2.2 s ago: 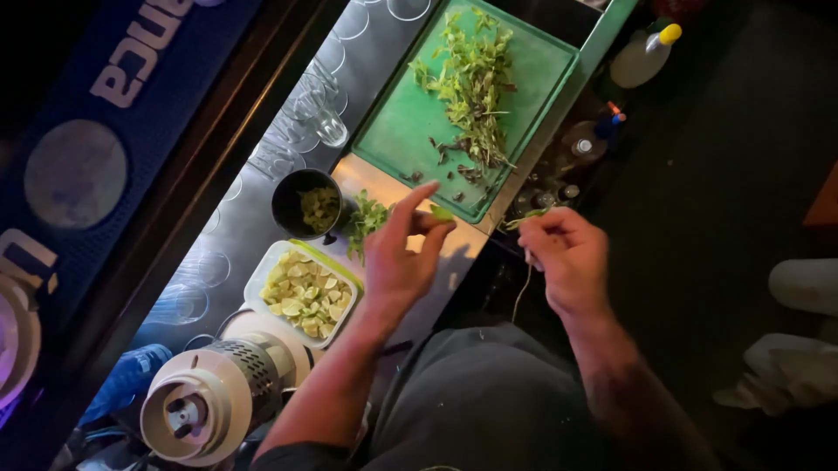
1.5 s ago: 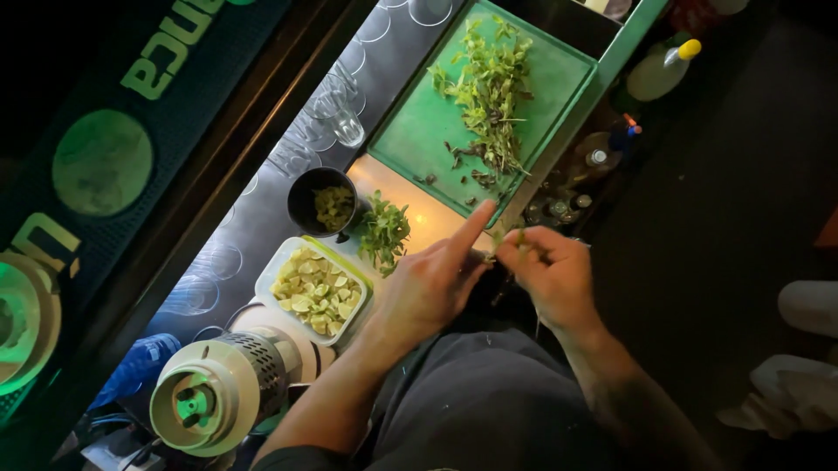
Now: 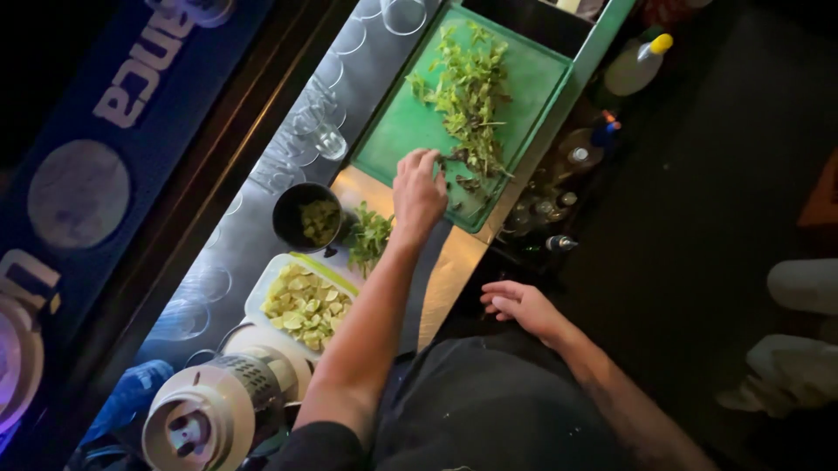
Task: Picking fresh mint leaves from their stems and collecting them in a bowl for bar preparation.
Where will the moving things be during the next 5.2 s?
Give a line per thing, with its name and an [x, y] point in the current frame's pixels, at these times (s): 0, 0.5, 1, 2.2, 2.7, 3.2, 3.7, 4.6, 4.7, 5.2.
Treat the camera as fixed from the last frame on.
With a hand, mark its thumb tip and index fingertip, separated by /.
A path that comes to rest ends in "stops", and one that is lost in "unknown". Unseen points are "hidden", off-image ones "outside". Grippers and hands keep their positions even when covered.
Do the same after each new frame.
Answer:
dark wilted mint leaves: [461, 174] [486, 171] [460, 165] [495, 280] hidden hidden hidden hidden hidden hidden
left hand: [441, 175]/[437, 153] [490, 208]/[473, 170] [467, 181]/[463, 162] [502, 302]/[502, 282] [465, 222]/[468, 202] [501, 271]/[503, 253] [423, 187]/[416, 190] [472, 161]/[467, 140] [468, 153]/[466, 149] [475, 209]/[473, 210]
right hand: [494, 300]/[484, 287] [533, 306]/[525, 290] [526, 295]/[517, 279] [525, 257]/[493, 267] [491, 293]/[487, 280] [508, 267]/[487, 274] [492, 288]/[489, 277] [504, 293]/[492, 291] [506, 292]/[493, 289] [519, 284]/[504, 282]

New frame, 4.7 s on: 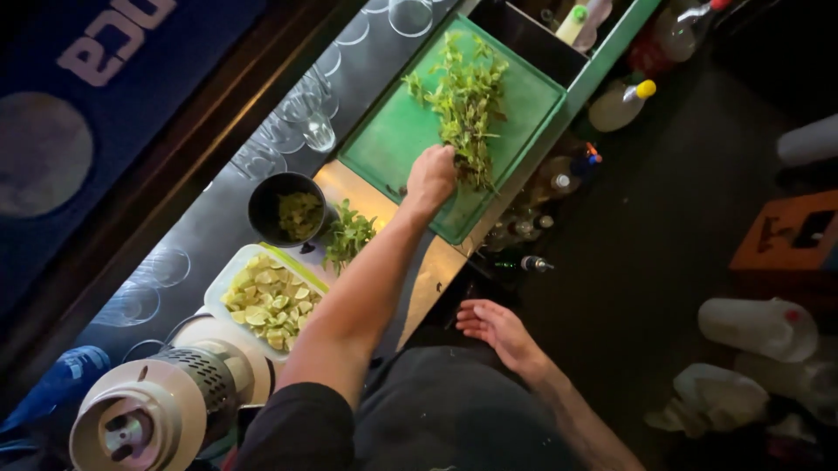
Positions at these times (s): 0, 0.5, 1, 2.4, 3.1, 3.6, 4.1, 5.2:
leafy mint sprig: hidden hidden hidden [508, 159] [553, 240] [526, 243] [582, 244] [591, 306]
left hand: [454, 166]/[452, 161] [457, 224]/[455, 224] [459, 244]/[457, 250] [459, 250]/[455, 239] [487, 318]/[486, 274] [462, 266]/[478, 250] [429, 226]/[553, 160] [547, 320]/[548, 297]
right hand: [476, 308]/[462, 304] [489, 301]/[474, 298] [480, 290]/[468, 292] [513, 243]/[510, 238] [537, 261]/[531, 254] [509, 264]/[508, 258] [565, 264]/[560, 257] [554, 346]/[561, 317]

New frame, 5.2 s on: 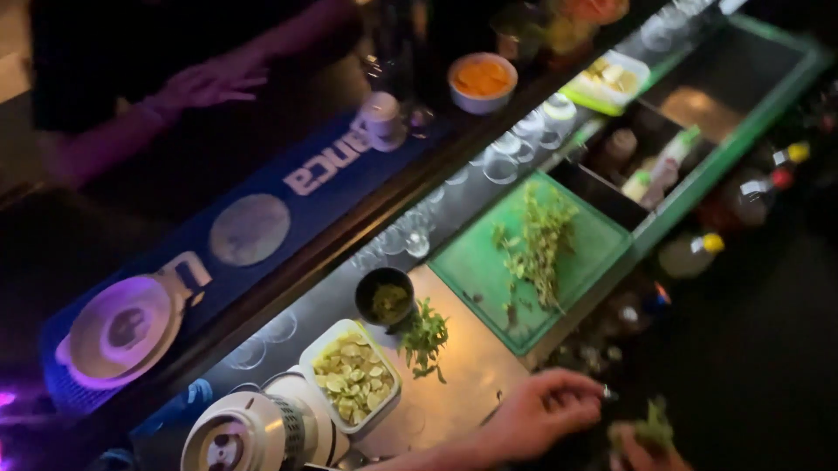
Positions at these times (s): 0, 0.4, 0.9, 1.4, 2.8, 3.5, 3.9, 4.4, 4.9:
leafy mint sprig: [653, 429] [603, 380] [599, 381] [586, 390] [604, 396] [595, 388] [600, 387] [593, 389] [591, 387]
left hand: [595, 409]/[598, 390] [584, 390]/[582, 372] [580, 380]/[579, 374] [574, 374]/[579, 358] [545, 373]/[556, 369] [581, 384]/[576, 381] [567, 385]/[561, 387] [588, 392]/[581, 373] [571, 381]/[571, 380]
right hand: [613, 470]/[620, 435] [583, 395]/[583, 395] [573, 398]/[577, 379] [578, 388]/[578, 384] [594, 397]/[597, 372] [585, 397]/[596, 377] [593, 396]/[603, 373] [589, 396]/[602, 368] [585, 396]/[595, 370]

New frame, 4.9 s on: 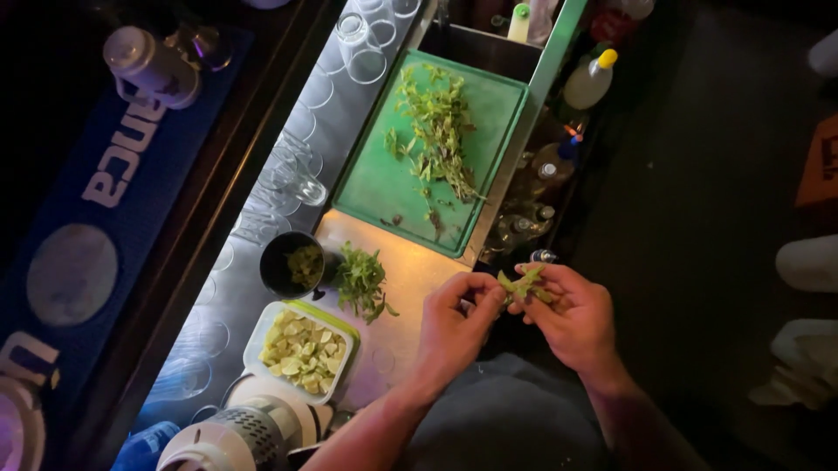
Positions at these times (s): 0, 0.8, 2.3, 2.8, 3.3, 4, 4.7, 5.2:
leafy mint sprig: [522, 287] [534, 285] [501, 266] [489, 276] [499, 275] [501, 289] [503, 295] [489, 298]
left hand: [500, 289]/[499, 289] [489, 333]/[484, 334] [308, 268]/[289, 252] [480, 308]/[469, 275] [354, 253]/[349, 253] [495, 305]/[481, 278] [490, 300]/[487, 291] [479, 310]/[468, 302]
right hand: [520, 296]/[523, 266] [535, 293]/[539, 262] [504, 288]/[517, 257] [498, 297]/[506, 267] [503, 299]/[517, 275] [502, 299]/[517, 285] [496, 305]/[497, 305] [498, 290]/[488, 294]

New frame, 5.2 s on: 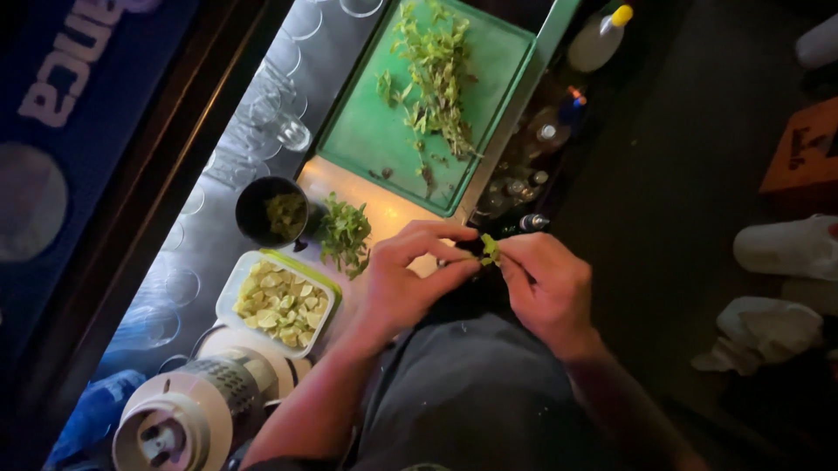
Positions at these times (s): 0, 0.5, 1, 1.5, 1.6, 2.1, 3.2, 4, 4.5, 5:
leafy mint sprig: [490, 250] [476, 243] [486, 254] [494, 260] [484, 266] hidden hidden hidden hidden hidden
long leafy mint sprig: [393, 89] [393, 89] [393, 89] [393, 89] [393, 89] [393, 89] [459, 237] [525, 211] [475, 217] [464, 221]
left hand: [479, 262]/[468, 253] [470, 249]/[452, 207] [476, 262]/[460, 220] [322, 212]/[300, 184] [288, 209]/[265, 184] [421, 158]/[410, 162] [489, 272]/[459, 229] [469, 277]/[470, 274] [315, 212]/[289, 198] [468, 248]/[465, 239]
right hand: [498, 242]/[488, 246] [488, 262]/[477, 250] [483, 261]/[482, 268] [490, 271]/[490, 273] [487, 271]/[484, 271] [500, 282]/[495, 266] [473, 242]/[471, 247] [491, 231]/[478, 231] [468, 245]/[473, 257] [480, 257]/[475, 258]

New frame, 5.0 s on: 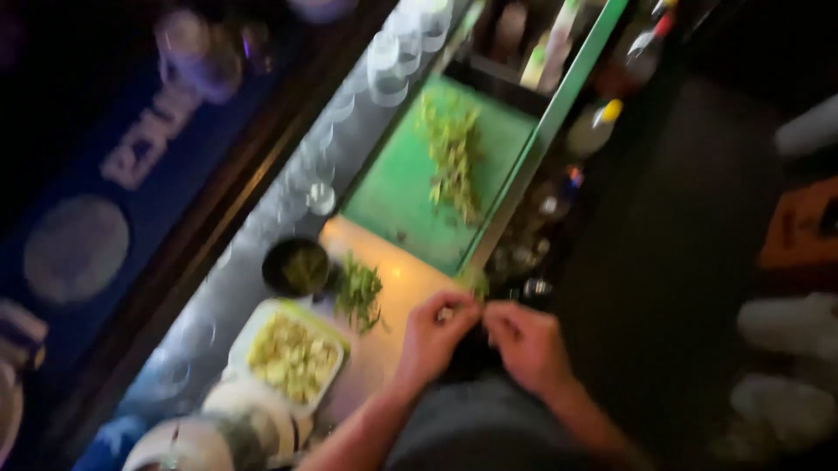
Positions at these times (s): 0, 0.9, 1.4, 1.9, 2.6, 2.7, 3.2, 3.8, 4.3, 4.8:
long leafy mint sprig: [475, 288] [493, 323] [501, 295] [498, 292] [475, 316] [476, 324] [488, 299] hidden hidden hidden
small mint sprig: hidden hidden hidden hidden hidden [436, 196] [436, 196] [436, 196] [440, 184] [483, 305]
left hand: [479, 313]/[476, 304] [476, 316]/[482, 316] [301, 261]/[299, 253] [463, 318]/[463, 306] [485, 323]/[478, 316] [484, 323]/[475, 316] [380, 299]/[377, 298] [432, 212]/[429, 211] [429, 191]/[430, 188] [468, 312]/[484, 322]
right hand: [490, 322]/[485, 322] [488, 322]/[488, 339] [516, 301]/[509, 292] [502, 308]/[503, 300] [494, 329]/[488, 327] [491, 328]/[487, 326] [508, 298]/[506, 295] [485, 357]/[481, 337] [539, 353]/[532, 341] [495, 312]/[478, 300]

